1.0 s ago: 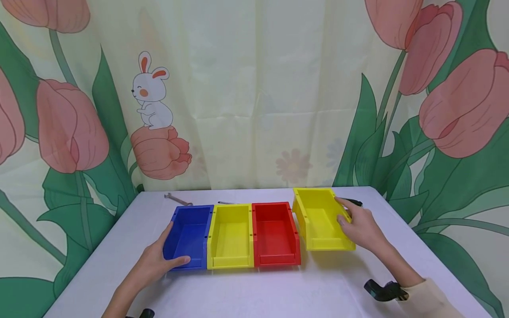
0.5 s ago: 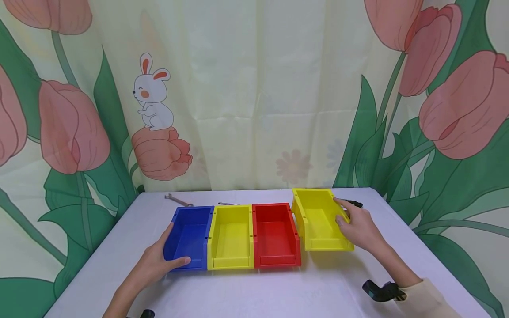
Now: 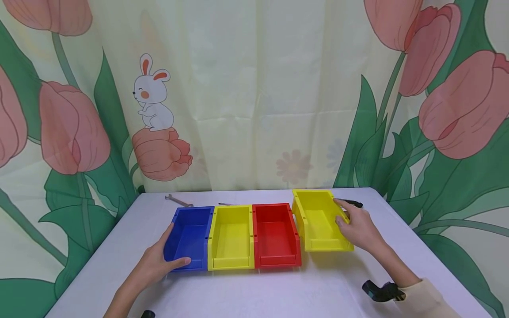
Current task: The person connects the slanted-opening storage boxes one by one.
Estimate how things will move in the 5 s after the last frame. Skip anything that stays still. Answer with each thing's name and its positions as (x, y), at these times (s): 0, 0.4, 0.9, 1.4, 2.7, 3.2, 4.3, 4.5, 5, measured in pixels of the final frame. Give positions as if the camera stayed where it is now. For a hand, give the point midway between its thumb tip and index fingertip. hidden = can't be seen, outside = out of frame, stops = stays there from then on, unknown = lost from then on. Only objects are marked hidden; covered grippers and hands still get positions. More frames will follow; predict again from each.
right hand: (339, 210) (338, 212) (336, 211) (330, 206) (301, 210) (300, 211) (299, 214) (298, 214) (298, 219)

